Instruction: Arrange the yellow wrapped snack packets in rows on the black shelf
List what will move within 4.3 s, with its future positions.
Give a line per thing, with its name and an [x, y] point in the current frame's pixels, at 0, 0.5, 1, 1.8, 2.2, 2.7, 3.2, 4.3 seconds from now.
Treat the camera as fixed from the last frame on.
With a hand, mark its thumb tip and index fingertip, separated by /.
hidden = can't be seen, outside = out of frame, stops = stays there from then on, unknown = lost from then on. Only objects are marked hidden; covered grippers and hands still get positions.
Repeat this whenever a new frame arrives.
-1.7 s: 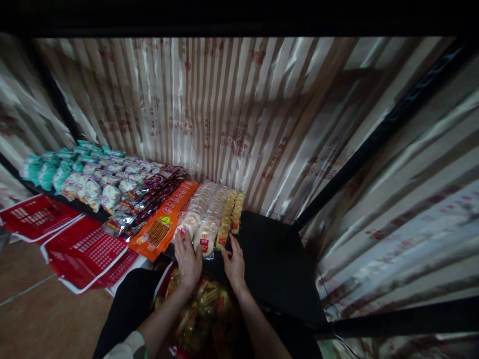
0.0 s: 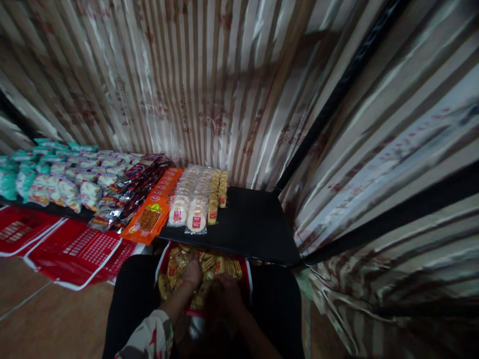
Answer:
yellow wrapped snack packet: hidden hidden [208, 279] [227, 230] [225, 208] [222, 203] stops
left hand: [195, 264]/[201, 255] [188, 266]/[195, 258] [196, 278]/[205, 266] [223, 242]/[224, 232] [232, 220]/[230, 211] [230, 216]/[228, 208] [230, 215]/[227, 207] [213, 294]/[216, 292]
right hand: [218, 284]/[211, 282] [221, 273]/[215, 269] [213, 282]/[209, 280] [229, 235]/[230, 232] [230, 213]/[229, 210] [228, 210]/[227, 205] [227, 214]/[225, 209] [220, 288]/[218, 289]

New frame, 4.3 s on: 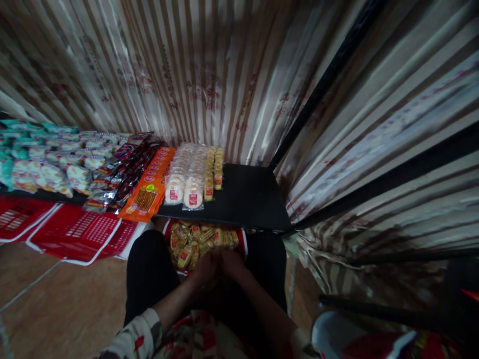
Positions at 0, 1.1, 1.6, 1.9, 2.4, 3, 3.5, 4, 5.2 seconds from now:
yellow wrapped snack packet: hidden [226, 195] [220, 185] stops
yellow wrapped snack packet: hidden hidden hidden hidden hidden hidden hidden [206, 243] [225, 229]
left hand: [214, 260]/[216, 259] [223, 209]/[224, 199] [222, 201]/[223, 191] [221, 200]/[221, 191] [223, 197]/[222, 189] [215, 215]/[220, 210] [202, 261]/[205, 255] [203, 252]/[202, 235] [222, 228]/[226, 226]
right hand: [219, 255]/[218, 256] [228, 199]/[230, 193] [223, 190]/[224, 184] [222, 189]/[222, 184] [222, 190]/[223, 189] [226, 203]/[226, 197] [211, 255]/[206, 252] [217, 246]/[212, 236] [233, 221]/[227, 220]

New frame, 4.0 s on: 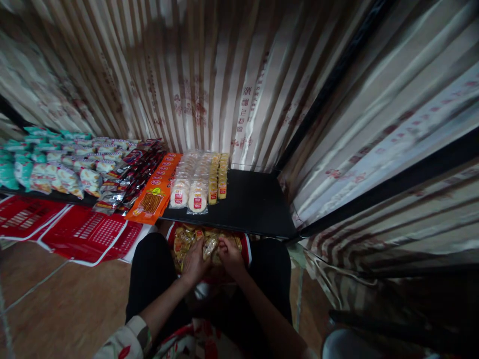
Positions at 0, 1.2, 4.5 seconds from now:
yellow wrapped snack packet: [210, 246] [229, 232] [232, 163]
left hand: [206, 255]/[205, 239] [225, 230]/[229, 229] unknown
right hand: [220, 249]/[215, 240] [236, 225]/[230, 223] unknown

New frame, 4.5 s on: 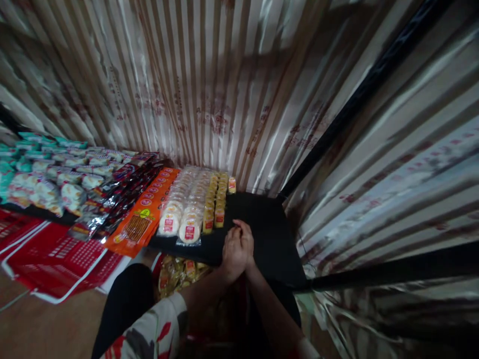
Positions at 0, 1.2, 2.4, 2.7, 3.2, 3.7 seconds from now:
yellow wrapped snack packet: hidden hidden [216, 285] [225, 280] [241, 256] [245, 205]

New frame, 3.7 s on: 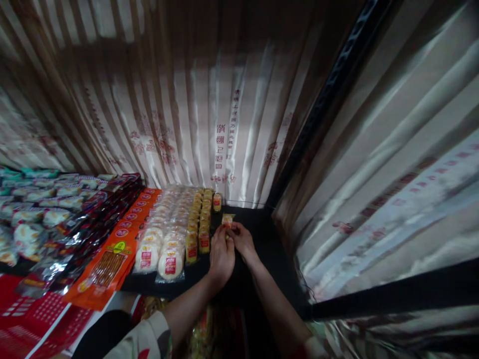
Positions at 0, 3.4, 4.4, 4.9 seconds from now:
yellow wrapped snack packet: [228, 224] [218, 205] stops
left hand: [228, 239]/[227, 227] [173, 355]/[182, 332] [166, 346]/[172, 338] [171, 329]/[174, 324]
right hand: [227, 229]/[228, 228] [199, 345]/[191, 327] [184, 353]/[180, 332] [183, 350]/[179, 341]

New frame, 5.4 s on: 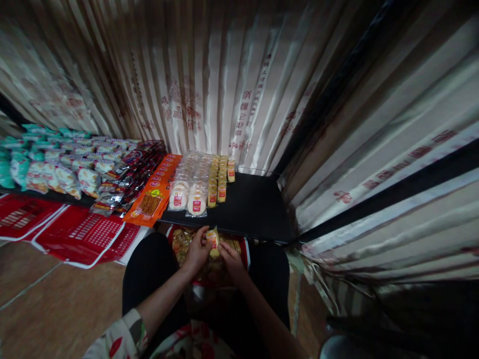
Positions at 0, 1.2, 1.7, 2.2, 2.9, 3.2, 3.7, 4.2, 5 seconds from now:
yellow wrapped snack packet: [213, 242] [237, 193] [232, 179] stops
left hand: [211, 243]/[209, 228] [240, 200]/[240, 194] [240, 185]/[238, 182] unknown
right hand: [218, 245]/[213, 243] [241, 195]/[241, 194] [238, 184]/[236, 180] [235, 179]/[234, 178] [235, 182]/[234, 180] [238, 182]/[235, 180] [238, 188]/[235, 184] [241, 199]/[237, 193] [226, 200]/[224, 191]

